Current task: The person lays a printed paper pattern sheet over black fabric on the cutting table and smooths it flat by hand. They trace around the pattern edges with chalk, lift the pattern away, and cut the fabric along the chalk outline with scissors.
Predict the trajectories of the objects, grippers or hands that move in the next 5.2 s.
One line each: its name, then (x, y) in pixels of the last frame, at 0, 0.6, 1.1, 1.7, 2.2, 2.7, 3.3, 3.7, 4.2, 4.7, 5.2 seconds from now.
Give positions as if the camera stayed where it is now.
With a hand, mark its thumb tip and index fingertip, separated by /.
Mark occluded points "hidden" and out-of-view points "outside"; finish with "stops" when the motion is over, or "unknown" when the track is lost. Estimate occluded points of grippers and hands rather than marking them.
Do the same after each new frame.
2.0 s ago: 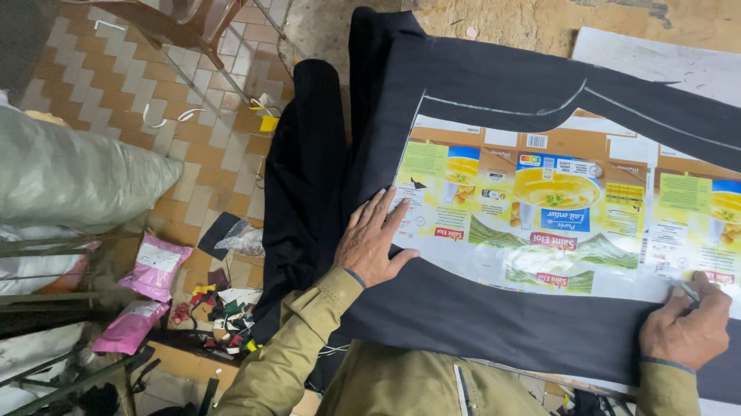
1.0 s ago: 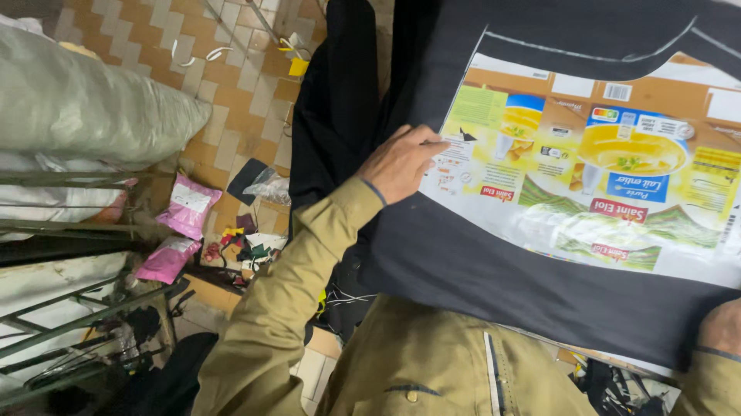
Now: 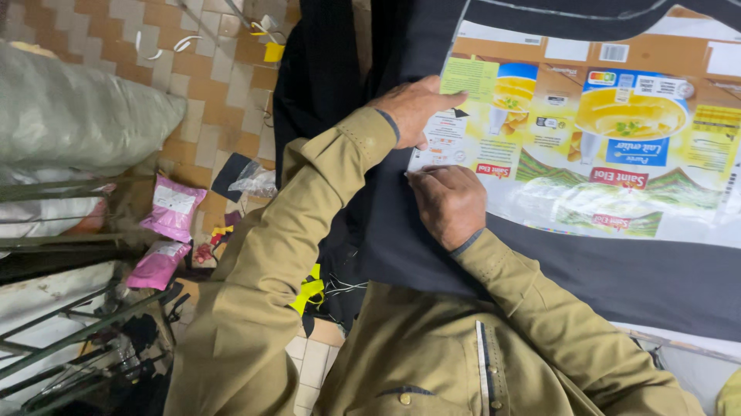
printed paper pattern sheet: (614, 139) (614, 139) (614, 139) (614, 139) (614, 139) (614, 139) (614, 139) (614, 139) (614, 139) outside outside
pale blue tailor's chalk: (410, 176) (517, 224) (575, 235) (642, 244) outside outside outside outside outside outside outside
left hand: (422, 147)/(467, 94) (418, 145)/(466, 95) (423, 146)/(463, 98) (506, 183)/(466, 101) (503, 184)/(467, 107) (670, 212)/(691, 172) outside (704, 297)/(718, 247) outside outside outside
right hand: (412, 182)/(415, 178) (516, 235)/(517, 225) (574, 252)/(564, 239) (621, 259)/(612, 245) outside outside outside outside outside outside outside

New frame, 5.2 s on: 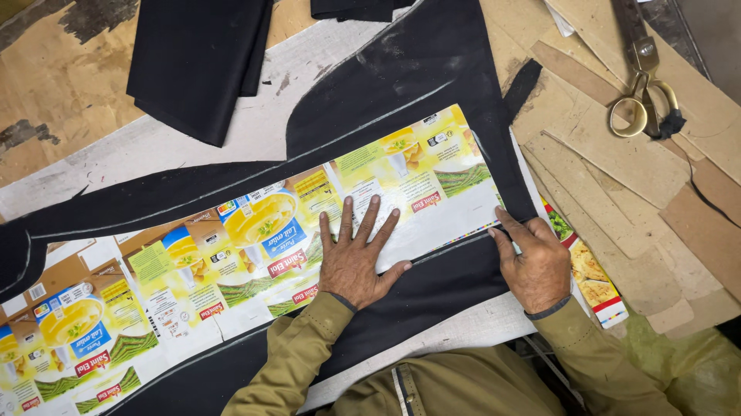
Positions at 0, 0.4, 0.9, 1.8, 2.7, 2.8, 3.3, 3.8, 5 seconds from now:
printed paper pattern sheet: (214, 257) (220, 257) (228, 255) (228, 255) (228, 255) (228, 255) (228, 255) (243, 246) hidden
pale blue tailor's chalk: (515, 246) (518, 245) (537, 185) (518, 214) (468, 84) (467, 46) (467, 28) stops
left hand: (410, 266)/(397, 212) (414, 264)/(399, 209) (489, 206)/(469, 130) (490, 219)/(465, 122) (496, 218)/(462, 123) (497, 219)/(462, 124) (374, 266)/(341, 233) (316, 295)/(263, 264) (306, 290)/(251, 264)
right hand: (494, 233)/(499, 209) (497, 236)/(505, 210) (539, 191)/(535, 167) (518, 215)/(522, 202) (473, 93)/(479, 81) (472, 58)/(478, 48) (497, 193)/(522, 157) (424, 295)/(412, 232) unknown

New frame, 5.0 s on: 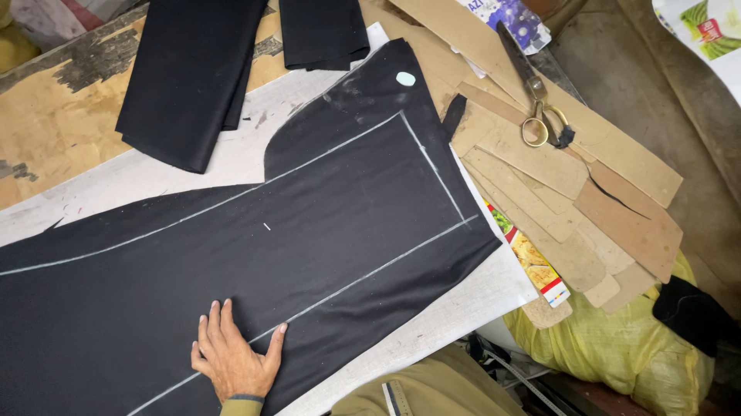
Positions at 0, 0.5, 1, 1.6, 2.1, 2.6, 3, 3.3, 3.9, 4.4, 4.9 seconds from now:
brass-handled scissors: (536, 92) (536, 92) (536, 92) (536, 92) (536, 92) (536, 92) (536, 92) (540, 84) (575, 113) (580, 160) (530, 178)
large chalk-marked black fabric: (220, 272) (213, 283) (211, 289) (206, 290) (207, 290) (226, 280) (236, 272) (255, 276) stops
left hand: (283, 325)/(225, 302) (404, 336)/(362, 264) (468, 354)/(474, 286) (395, 391)/(383, 312) (447, 351)/(441, 272) (496, 261)/(446, 195) (522, 268)/(476, 194) (518, 269)/(511, 225) (500, 256)/(499, 238) (504, 253)/(503, 242) (510, 253)/(509, 240)

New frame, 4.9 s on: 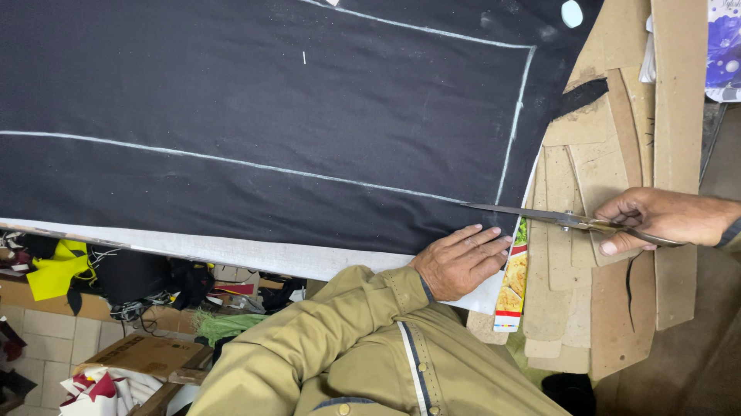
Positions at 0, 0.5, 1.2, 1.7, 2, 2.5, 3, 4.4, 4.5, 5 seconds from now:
brass-handled scissors: (570, 220) (577, 220) (541, 213) (503, 202) (501, 199) (464, 191) (424, 183) (345, 164) (343, 165) (303, 157)
large chalk-marked black fabric: (255, 98) (255, 98) (255, 98) (255, 98) (255, 98) (255, 98) (255, 98) (219, 82) (217, 81) (205, 77)
left hand: (492, 266)/(502, 255) (495, 268)/(504, 256) (501, 269)/(509, 259) (505, 268)/(511, 257) (506, 266)/(513, 255) (509, 262)/(521, 251) (483, 266)/(497, 256) (292, 243)/(300, 237) (292, 243)/(299, 237) (291, 245)/(294, 243)
right hand: (593, 254)/(611, 249) (601, 251)/(627, 246) (557, 242)/(582, 239) (523, 232)/(540, 228) (516, 228)/(549, 227) (480, 220)/(510, 218) (442, 211)/(472, 212) (364, 194)/(392, 193) (358, 192)/(385, 192) (322, 186)/(349, 184)

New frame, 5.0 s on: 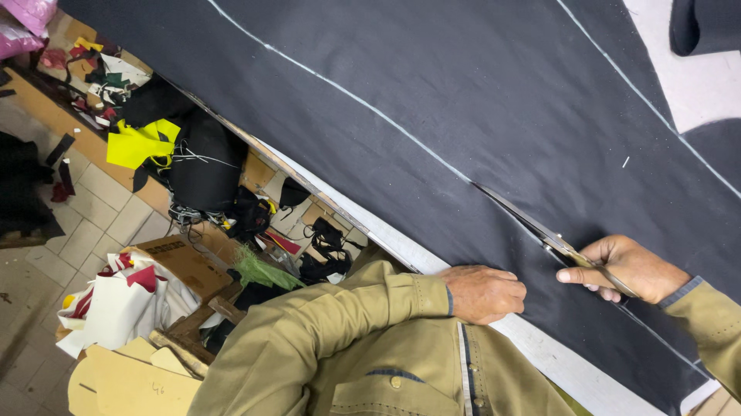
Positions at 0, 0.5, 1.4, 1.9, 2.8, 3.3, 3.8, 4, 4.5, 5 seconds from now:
brass-handled scissors: (553, 242) (523, 217) (492, 184) (462, 163) (422, 131) (398, 121) (359, 98) (326, 78) (300, 60) (310, 81)
large chalk-marked black fabric: (533, 139) (524, 130) (488, 100) (454, 73) (405, 33) (392, 26) (378, 15) (375, 8) (382, 10) outside
left hand: (505, 313)/(510, 314) (502, 312)/(502, 310) (380, 230)/(397, 214) (322, 189)/(326, 187) (324, 194)/(326, 187) (326, 191)/(323, 185) (321, 190)/(317, 185) (319, 190)/(314, 184) (333, 191)/(339, 190) (178, 89)/(194, 82)
right hand: (555, 274)/(583, 288) (524, 248)/(552, 262) (491, 213)/(523, 228) (464, 194)/(491, 205) (425, 163)/(450, 168) (397, 149)/(420, 157) (356, 129)/(383, 136) (330, 103)/(350, 119) (303, 79)/(325, 101) (305, 101)/(325, 122)

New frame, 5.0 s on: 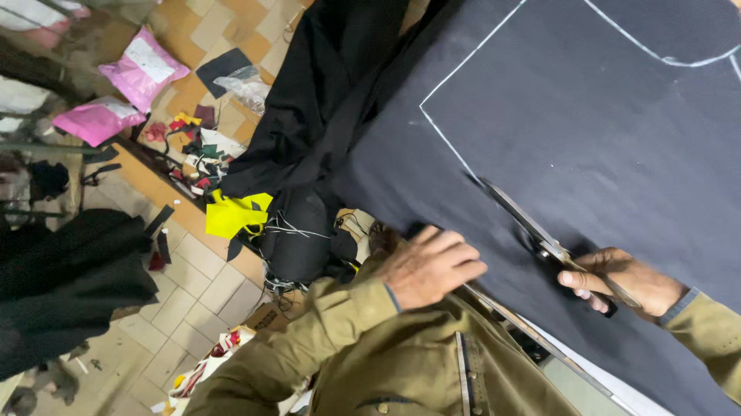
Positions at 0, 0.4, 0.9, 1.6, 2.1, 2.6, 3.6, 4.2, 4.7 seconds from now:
brass-handled scissors: (553, 250) (538, 253) (536, 246) (517, 229) (502, 207) (489, 193) (347, 343) (315, 256) (305, 252)
large chalk-marked black fabric: (608, 185) (590, 169) (586, 165) (580, 156) (571, 148) (568, 154) (488, 172) (474, 168) (467, 168)
left hand: (461, 280)/(478, 274) (421, 257)/(431, 252) (423, 264)/(432, 259) (423, 265)/(430, 262) (419, 267)/(426, 263) (412, 260)/(424, 255) (317, 202)/(315, 198) (308, 204)/(310, 199) (303, 201)/(303, 197)
right hand: (560, 276)/(574, 292) (544, 284)/(561, 301) (542, 276)/(555, 294) (518, 254)/(529, 269) (496, 232)/(518, 255) (483, 217)/(504, 233) (334, 368)/(333, 375) (289, 269)/(282, 283) (273, 260)/(265, 285)

